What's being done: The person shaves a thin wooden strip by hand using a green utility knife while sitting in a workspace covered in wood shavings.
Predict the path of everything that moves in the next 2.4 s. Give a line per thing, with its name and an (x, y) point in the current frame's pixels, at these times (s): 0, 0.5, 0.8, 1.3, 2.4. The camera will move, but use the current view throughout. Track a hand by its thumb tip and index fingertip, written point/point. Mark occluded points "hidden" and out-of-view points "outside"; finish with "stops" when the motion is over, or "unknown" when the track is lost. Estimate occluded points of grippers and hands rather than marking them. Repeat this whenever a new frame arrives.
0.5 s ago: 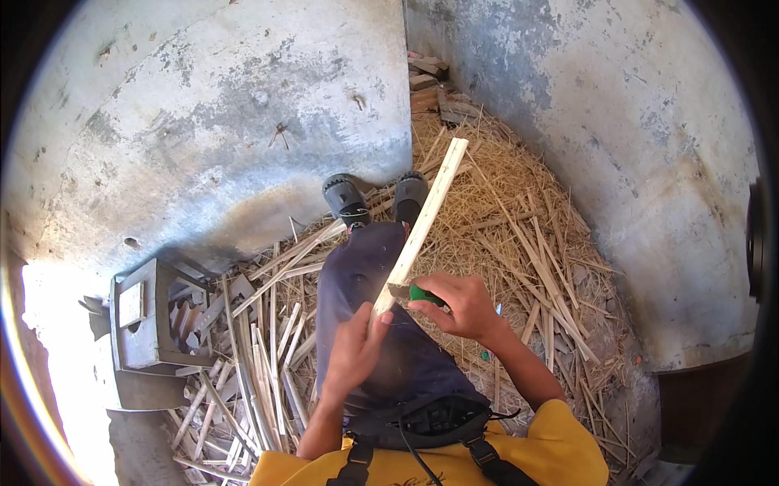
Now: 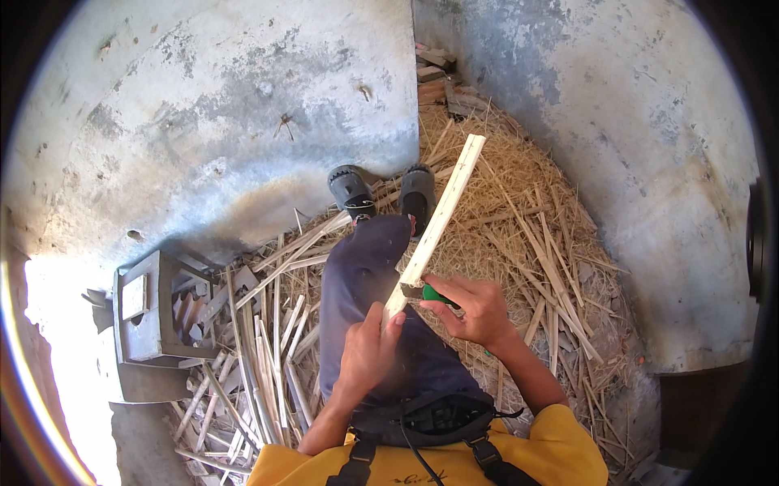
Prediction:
long pale wooden strip: (430, 241) (421, 243) (413, 312) (399, 283) (351, 212)
green utility knife: (435, 294) (430, 289) (515, 185) (506, 249) (550, 251)
left hand: (401, 315)/(383, 323) (395, 319)/(377, 325) (392, 349)/(376, 354) (380, 326)/(376, 336) (320, 271)/(359, 296)
right hand: (423, 304)/(425, 280) (423, 298)/(426, 274) (505, 191)/(510, 185) (502, 258)/(504, 243) (549, 247)/(536, 230)

